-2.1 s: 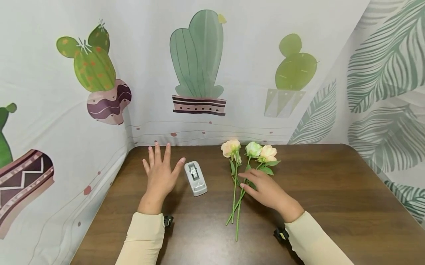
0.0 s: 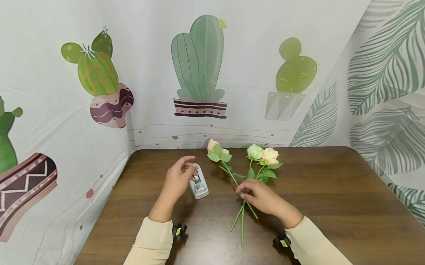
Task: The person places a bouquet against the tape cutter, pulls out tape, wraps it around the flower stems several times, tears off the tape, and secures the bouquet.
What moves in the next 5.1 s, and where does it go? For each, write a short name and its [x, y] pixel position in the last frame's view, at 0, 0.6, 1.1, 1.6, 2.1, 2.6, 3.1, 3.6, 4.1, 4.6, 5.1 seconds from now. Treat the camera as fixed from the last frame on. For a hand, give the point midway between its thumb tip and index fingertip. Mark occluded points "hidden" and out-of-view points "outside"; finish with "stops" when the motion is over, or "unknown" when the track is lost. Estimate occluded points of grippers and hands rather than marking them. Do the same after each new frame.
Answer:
peach rose with leafy stem: [229, 172] [227, 169] [221, 170] [217, 174] [215, 174] [207, 170] [200, 168] [197, 167] [197, 168] stops
left hand: [191, 161] [204, 166] [214, 174] [213, 174] [213, 173] [206, 168] [198, 163] stops
right hand: [234, 194] [232, 193] [227, 196] [223, 201] [222, 200] [227, 192] [234, 188] [240, 190] [246, 194] [252, 193] [254, 187]

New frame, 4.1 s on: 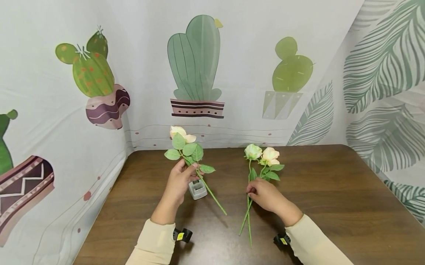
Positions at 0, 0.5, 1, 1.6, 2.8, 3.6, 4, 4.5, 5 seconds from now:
peach rose with leafy stem: [195, 168] [197, 168] [198, 169] [200, 170] [204, 172] [213, 174] [216, 175] stops
peach rose with leafy stem: [260, 177] [262, 178] [261, 175] [257, 169] [246, 160] [235, 162] [228, 164] [227, 167] [223, 169]
left hand: [193, 163] [194, 163] [195, 164] [197, 164] [203, 167] [214, 173] [217, 175] [222, 176] [223, 177]
right hand: [244, 193] [250, 192] [252, 186] [252, 179] [242, 174] [233, 179] [228, 180] [225, 182] [223, 182]

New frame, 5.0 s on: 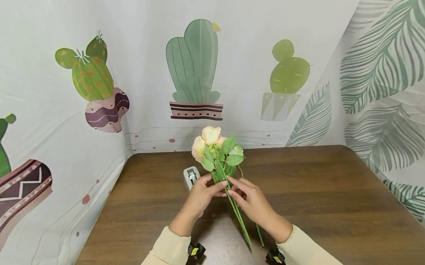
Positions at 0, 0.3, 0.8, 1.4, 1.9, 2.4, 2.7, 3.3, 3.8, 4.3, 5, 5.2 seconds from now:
peach rose with leafy stem: [216, 178] [216, 178] [215, 178] [210, 175] [205, 171] [207, 172] stops
peach rose with leafy stem: [222, 171] [221, 171] [220, 171] [212, 168] [208, 165] [208, 167] stops
pale green rose: [246, 188] [246, 188] [246, 188] [246, 188] [246, 188] [246, 188] [246, 188] [245, 187] [246, 187] [246, 186] [242, 179] [241, 176]
left hand: [222, 179] [223, 180] [222, 180] [216, 175] [211, 172] [212, 174] stops
right hand: [223, 184] [222, 185] [221, 185] [228, 180] [233, 182] [239, 191] [242, 195] [245, 201] [250, 202] [249, 200] [243, 195] [242, 194]

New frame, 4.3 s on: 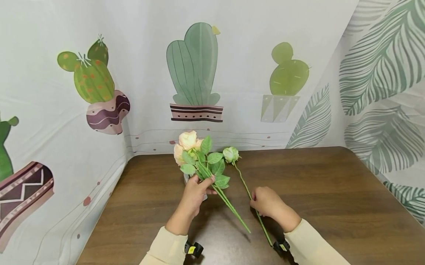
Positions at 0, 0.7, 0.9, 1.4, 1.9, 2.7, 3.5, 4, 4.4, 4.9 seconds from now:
peach rose with leafy stem: [205, 176] [206, 176] [206, 177] [207, 177] [208, 179] [210, 181] stops
peach rose with leafy stem: [207, 172] [208, 172] [208, 172] [208, 173] [210, 174] [212, 177] [213, 177] [213, 177] [217, 177] [214, 175]
pale green rose: [246, 187] [241, 180] [241, 177] [240, 175] [236, 171] [226, 171] [220, 175] [219, 174] [220, 175] [216, 173]
left hand: [210, 176] [211, 178] [211, 178] [212, 179] [213, 180] [215, 181] [218, 181] [218, 181] [221, 185] [219, 182]
right hand: [249, 202] [244, 197] [242, 195] [241, 194] [238, 192] [232, 194] [226, 197] [223, 198] [223, 201] [220, 200]

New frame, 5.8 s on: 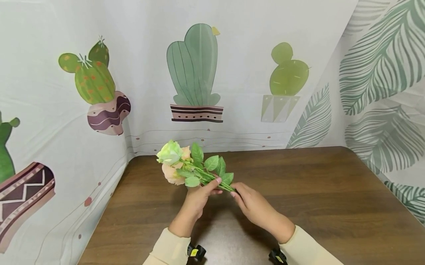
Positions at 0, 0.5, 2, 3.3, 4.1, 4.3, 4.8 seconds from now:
peach rose with leafy stem: [199, 180] [199, 177] [185, 213] [175, 209] [168, 214] stops
peach rose with leafy stem: [204, 172] [206, 170] [187, 203] [180, 200] [174, 207] stops
pale green rose: [200, 171] [202, 168] [183, 207] [175, 201] [172, 205] stops
left hand: [216, 176] [212, 178] [216, 206] [199, 204] [192, 204] stops
right hand: [225, 191] [228, 186] [216, 208] [207, 199] [204, 194] stops

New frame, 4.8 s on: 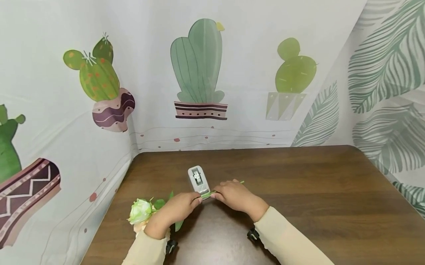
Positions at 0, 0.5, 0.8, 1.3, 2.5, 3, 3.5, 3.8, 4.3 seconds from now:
right hand: [208, 194] [207, 192] [204, 188] [201, 186] [200, 186] [196, 190] [197, 188] [196, 188] [197, 185]

